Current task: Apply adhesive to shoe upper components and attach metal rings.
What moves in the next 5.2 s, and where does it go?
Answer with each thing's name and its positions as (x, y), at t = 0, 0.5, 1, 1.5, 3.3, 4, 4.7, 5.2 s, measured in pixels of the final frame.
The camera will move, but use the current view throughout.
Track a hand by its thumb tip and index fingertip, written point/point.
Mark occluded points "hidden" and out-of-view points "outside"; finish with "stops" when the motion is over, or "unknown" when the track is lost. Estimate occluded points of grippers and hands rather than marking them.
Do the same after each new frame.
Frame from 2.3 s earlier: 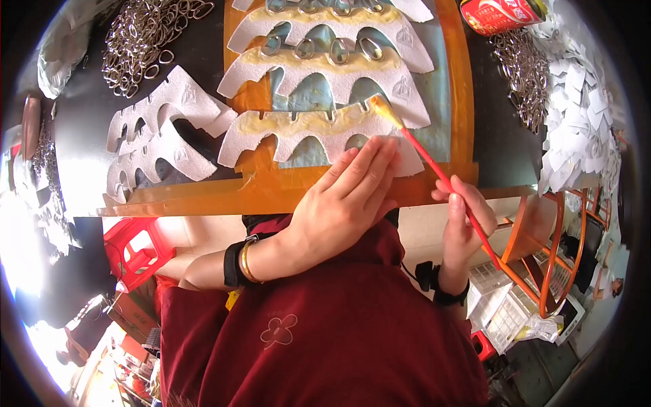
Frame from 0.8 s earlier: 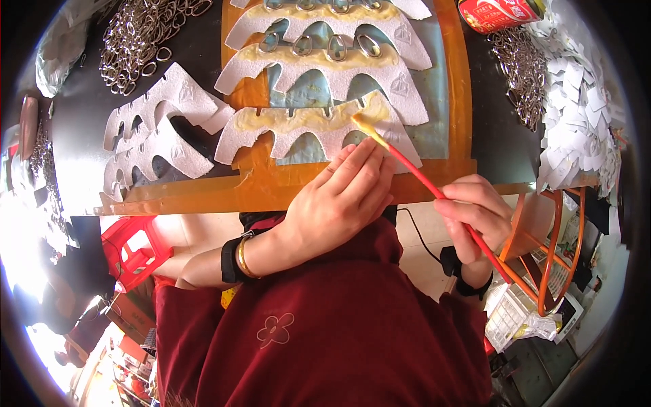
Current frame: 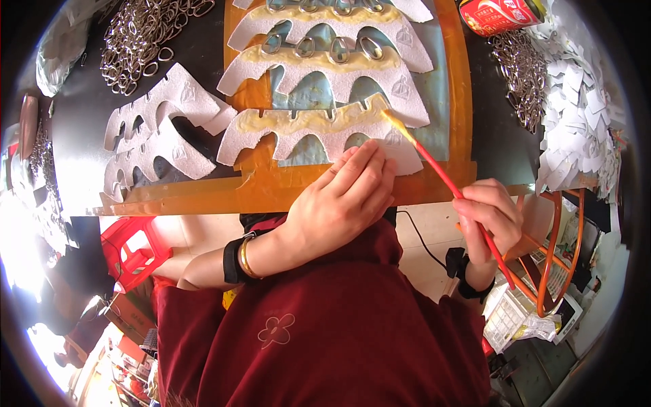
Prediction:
red-handled glue brush: (451, 186) (435, 177) (421, 181) (423, 195) (339, 175) (322, 181) (362, 181) (414, 200)
left hand: (378, 193)/(390, 161) (376, 193)/(390, 164) (337, 192)/(350, 159) (339, 191)/(348, 163) (301, 191)/(305, 162) (304, 195)/(307, 165) (298, 191)/(307, 163) (309, 186)/(328, 151)
right hand: (461, 213)/(459, 201) (448, 203)/(444, 191) (437, 203)/(430, 193) (437, 214)/(430, 207) (369, 187)/(350, 180) (354, 195)/(335, 188) (390, 204)/(374, 192) (430, 222)/(416, 211)

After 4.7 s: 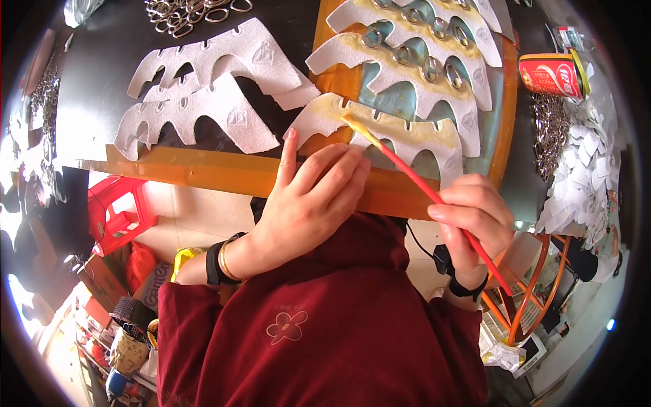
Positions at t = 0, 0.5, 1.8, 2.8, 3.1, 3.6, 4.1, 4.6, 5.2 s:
red-handled glue brush: (432, 195) (459, 219) (622, 215) (599, 168) (603, 161) stops
oval metal ring: hidden hidden hidden hidden hidden hidden hidden (455, 103) (427, 118)
left hand: (342, 187)/(364, 163) (356, 185)/(390, 157) (445, 248)/(501, 214) (536, 81)/(570, 62) (534, 76)/(575, 43) (530, 72)/(582, 48) (479, 67)/(475, 41) (458, 109)/(453, 95) (432, 117)/(429, 107)
right hand: (443, 220)/(435, 206) (463, 241)/(458, 229) (616, 237)/(618, 214) (577, 117)/(577, 107) (563, 126)/(573, 116) (529, 127)/(535, 119) (548, 138)/(549, 132) (448, 189)/(466, 164) (418, 205)/(441, 173)

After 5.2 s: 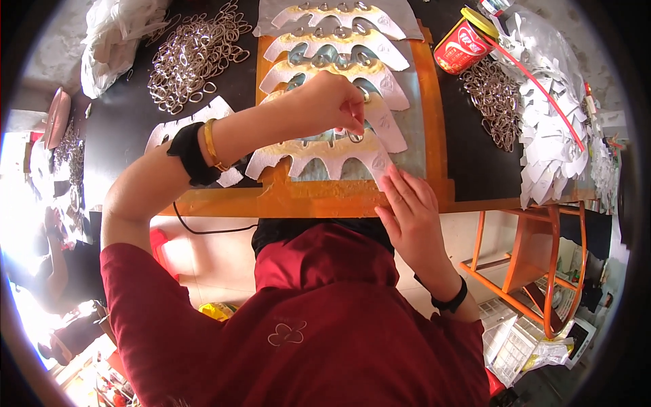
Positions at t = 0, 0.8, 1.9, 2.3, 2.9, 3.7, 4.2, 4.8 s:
oval metal ring: hidden hidden hidden (355, 100) (337, 147) (337, 146) (336, 147) (330, 143)
left hand: (358, 133)/(355, 126) (362, 140)/(357, 128) (345, 142)/(353, 134) (333, 103)/(339, 91) (339, 133)/(338, 132) (341, 138)/(342, 134) (340, 135)/(343, 128) (323, 142)/(326, 136)
right hand: (377, 211)/(385, 177) (378, 219)/(387, 185) (496, 147)/(500, 143) (497, 137)/(503, 133) (353, 162)/(347, 152) (354, 164)/(350, 153) (349, 169)/(342, 156) (342, 165)/(334, 151)

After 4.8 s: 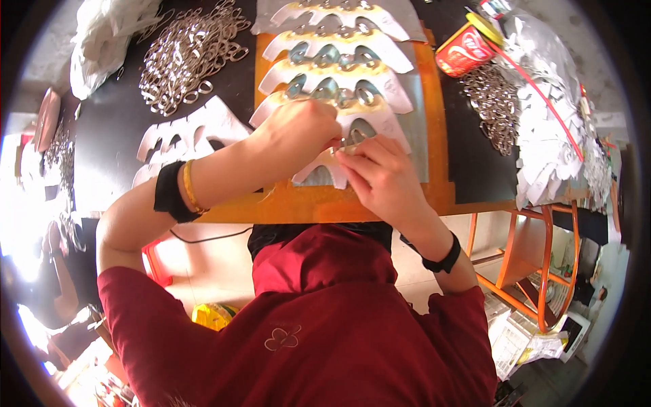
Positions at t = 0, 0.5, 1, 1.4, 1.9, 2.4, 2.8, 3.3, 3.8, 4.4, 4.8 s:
oval metal ring: hidden (246, 54) (324, 140) (322, 147) (315, 149) stops
oval metal ring: hidden hidden hidden hidden hidden hidden (248, 50) (301, 142) (294, 146) stops
left hand: (327, 146)/(330, 139) (239, 49)/(243, 40) (327, 132)/(331, 126) (323, 140)/(320, 135) (320, 140)/(319, 134) (322, 142)/(321, 134) (245, 45)/(248, 41) (302, 134)/(305, 128) (299, 140)/(297, 133) (263, 158)/(253, 157) (266, 161)/(256, 158)
right hand: (348, 169)/(340, 156) (378, 173)/(367, 159) (320, 207)/(306, 196) (323, 208)/(309, 197) (328, 183)/(320, 161) (325, 175)/(319, 153) (331, 183)/(320, 159) (307, 198)/(291, 184) (307, 205)/(297, 190) (424, 166)/(429, 165) (391, 173)/(407, 165)

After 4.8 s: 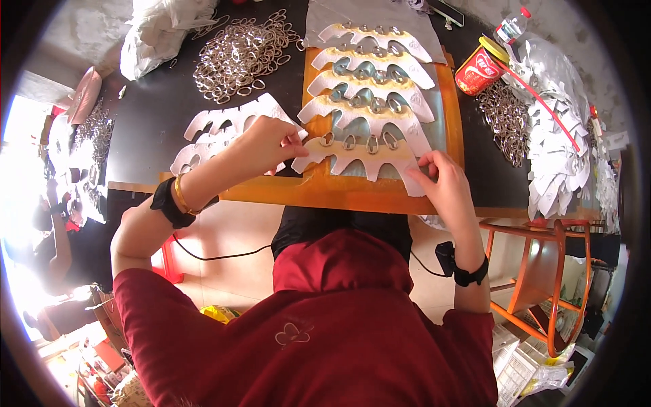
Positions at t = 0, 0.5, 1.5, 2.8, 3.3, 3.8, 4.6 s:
white scalloped shoe upper piece: (361, 156) (360, 154) (359, 155) (360, 150) (345, 7) (355, 14) (364, 8)
oval metal ring: (391, 141) (390, 140) (390, 140) (396, 132) (383, 53) (373, 10) hidden
oval metal ring: (372, 144) (371, 143) (371, 143) (373, 138) (367, 53) (360, 9) hidden
oval metal ring: (349, 142) (348, 141) (348, 141) (349, 135) (348, 54) (346, 10) hidden
oval metal ring: (327, 139) (327, 138) (325, 139) (326, 132) (329, 52) (331, 11) hidden
left hand: (302, 154)/(293, 152) (328, 135)/(331, 132) (328, 136)/(327, 133) (298, 146)/(296, 144) (295, 7)/(294, 7) (311, 15)/(303, 11) (321, 10)/(316, 20)
right hand: (411, 175)/(426, 168) (414, 172)/(425, 168) (415, 172)/(425, 168) (418, 159)/(431, 137) (397, 16)/(408, 4) (406, 24)/(409, 13) (429, 31)/(433, 24)

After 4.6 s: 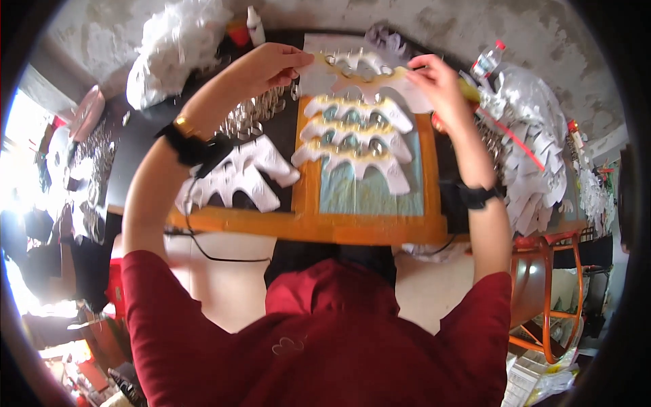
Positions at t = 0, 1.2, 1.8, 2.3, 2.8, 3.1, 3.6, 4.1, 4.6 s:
white scalloped shoe upper piece with rings: (361, 82) (374, 220) (353, 216) (358, 214) (357, 218) (343, 219) (347, 221) (340, 222) (339, 227)
left hand: (313, 60)/(308, 70) (338, 203)/(329, 208) (310, 200)/(308, 199) (322, 204)/(313, 191) (327, 215)/(314, 191) (324, 212)/(313, 190) (320, 210)/(327, 220) (322, 218)/(332, 219) (322, 220)/(329, 211)
right hand: (408, 77)/(411, 70) (424, 243)/(429, 217) (412, 231)/(413, 202) (403, 224)/(404, 190) (376, 201)/(377, 191) (337, 198)/(331, 190) (341, 199)/(333, 191) (336, 201)/(332, 193) (335, 208)/(339, 206)

